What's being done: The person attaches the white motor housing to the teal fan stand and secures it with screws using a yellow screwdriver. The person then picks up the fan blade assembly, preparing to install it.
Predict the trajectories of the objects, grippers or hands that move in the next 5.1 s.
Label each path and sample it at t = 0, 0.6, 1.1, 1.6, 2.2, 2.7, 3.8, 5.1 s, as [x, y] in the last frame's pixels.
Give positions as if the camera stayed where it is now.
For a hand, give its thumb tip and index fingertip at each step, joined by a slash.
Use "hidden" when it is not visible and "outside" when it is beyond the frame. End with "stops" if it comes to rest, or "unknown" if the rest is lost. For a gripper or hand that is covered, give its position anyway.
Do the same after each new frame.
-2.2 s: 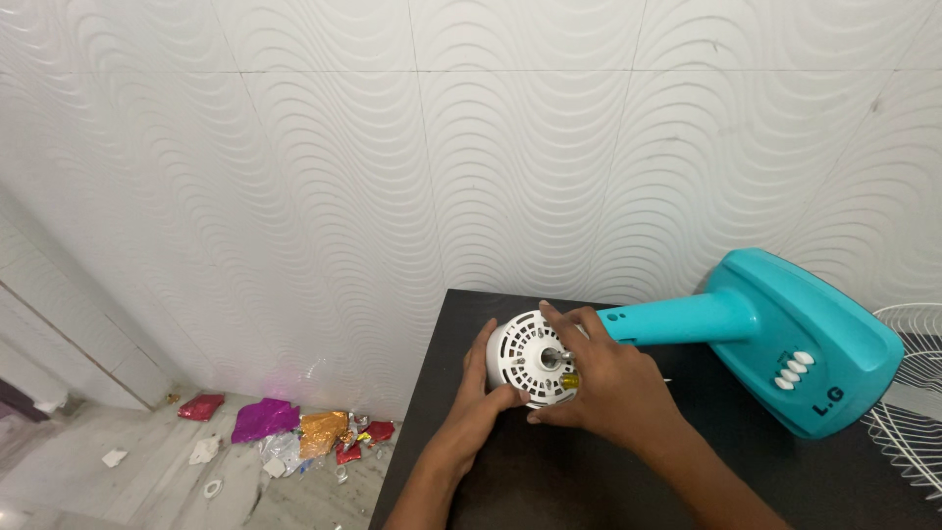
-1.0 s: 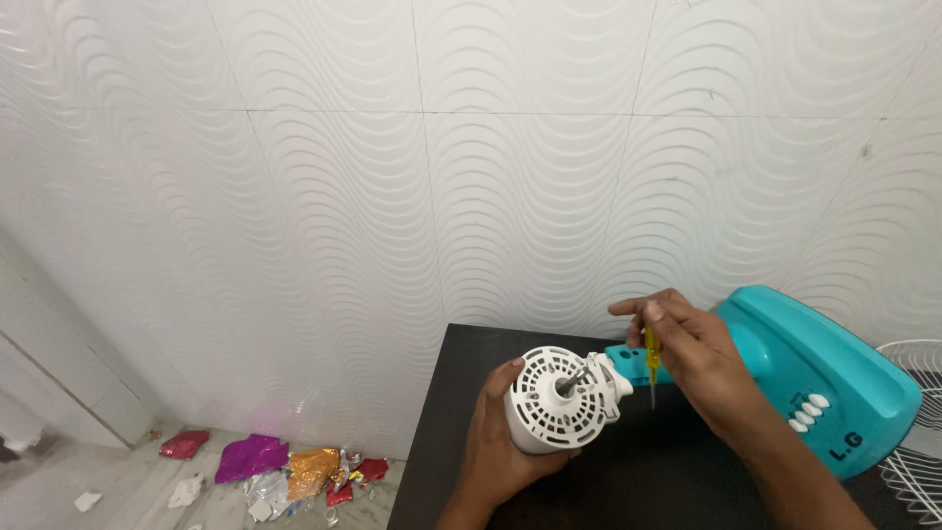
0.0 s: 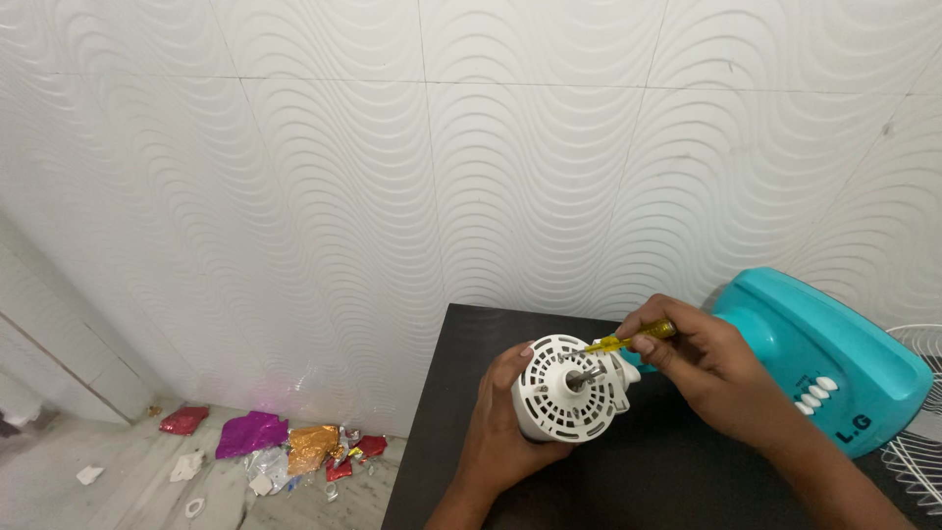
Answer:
yellow screwdriver: [612, 343] [609, 346] [604, 334] [602, 341] [597, 342] [609, 344] [572, 381] [615, 414]
right hand: [635, 341]/[620, 342] [605, 324]/[650, 343] [622, 332]/[624, 308] [608, 305]/[613, 305] [588, 326]/[640, 328] [618, 344]/[614, 329] [584, 380]/[595, 362] [633, 421]/[638, 398]

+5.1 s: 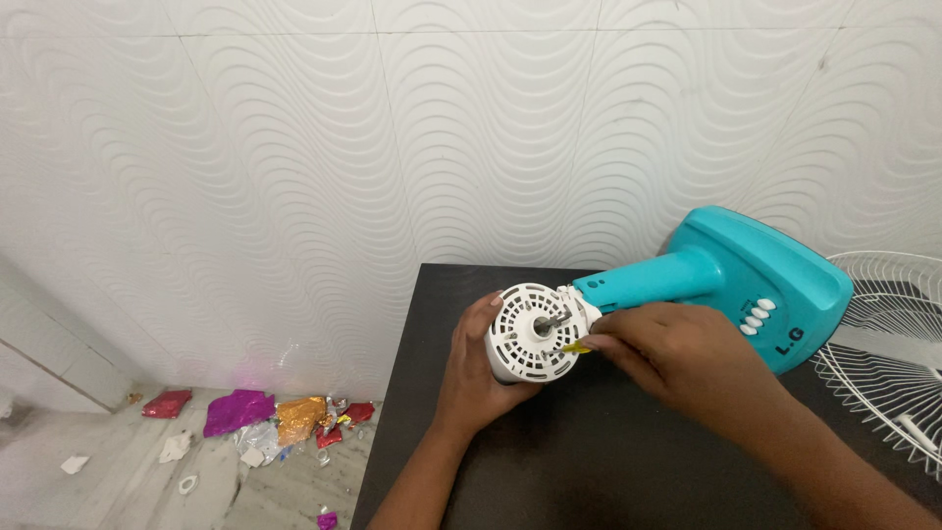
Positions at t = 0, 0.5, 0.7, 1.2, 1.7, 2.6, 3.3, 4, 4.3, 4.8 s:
white motor housing: [534, 334] [533, 334] [535, 337] [535, 339] [535, 340] [538, 340] [514, 329] [510, 324] stops
teal fan stand: [724, 283] [724, 283] [724, 283] [724, 283] [724, 283] [724, 283] [724, 283] [731, 282] [739, 292] [748, 318]
yellow screwdriver: [578, 347] [588, 360] [580, 361] [590, 362] [638, 289] [566, 303] [795, 394] [834, 306] [823, 230] [810, 206]
left hand: [550, 381]/[500, 299] [548, 379]/[500, 300] [550, 382]/[502, 303] [547, 381]/[506, 307] [549, 382]/[505, 303] [550, 382]/[504, 304] [541, 370]/[477, 287] [537, 365]/[474, 285] [530, 370]/[474, 286] [526, 363]/[464, 280]
right hand: [595, 352]/[599, 331] [582, 382]/[574, 345] [576, 380]/[588, 361] [575, 378]/[581, 361] [647, 305]/[625, 281] [577, 304]/[580, 294] [759, 350]/[771, 385] [803, 300]/[837, 333] [803, 248]/[855, 281] [790, 219]/[826, 255]

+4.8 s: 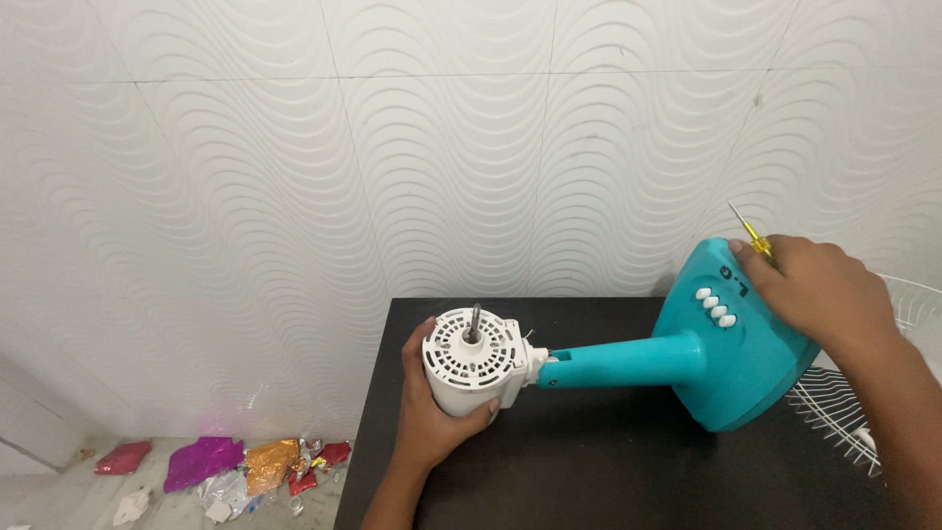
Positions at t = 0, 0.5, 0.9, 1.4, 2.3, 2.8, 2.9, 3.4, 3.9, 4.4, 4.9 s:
yellow screwdriver: [755, 238] [873, 280] outside outside [904, 443] [890, 401] [895, 397] [656, 450] hidden hidden hidden
small white plastic pin: [864, 437] [864, 437] [864, 437] [864, 437] [867, 451] [863, 384] [846, 375] [628, 437] [640, 435] stops
translucent fan blade: [933, 382] [933, 382] [933, 382] [933, 382] [933, 382] [933, 382] [933, 382] [933, 382] [933, 382] [933, 382] outside
left hand: [494, 403]/[430, 320] [499, 404]/[429, 322] [495, 407]/[424, 327] [493, 406]/[422, 326] [490, 404]/[423, 326] [495, 406]/[428, 324] [495, 405]/[429, 325] [495, 403]/[429, 326] [493, 401]/[429, 330] [491, 393]/[437, 331] [468, 338]/[458, 334]
right hand: [738, 251]/[774, 284] [839, 286]/[814, 298] outside [924, 469]/outside [860, 445]/[891, 435] [851, 388]/[840, 375] [847, 378]/[847, 360] [624, 451]/[638, 442] [683, 456]/[702, 454] [917, 451]/outside outside

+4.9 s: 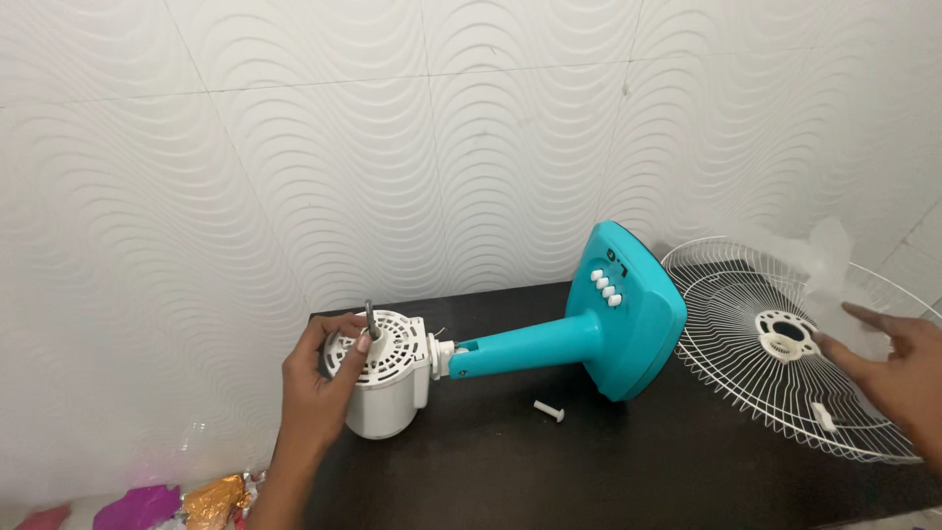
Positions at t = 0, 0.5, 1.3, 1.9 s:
white motor housing: [381, 372] [386, 374] [391, 371] [353, 380]
translucent fan blade: [824, 287] [606, 485] [507, 441] [518, 447]
left hand: [364, 340]/[356, 337] [391, 349]/[369, 316] [404, 337]/[375, 306] [471, 330]/[448, 299]
right hand: [817, 345]/[848, 308] outside/[693, 459] [573, 487]/[560, 431] [828, 379]/[840, 370]

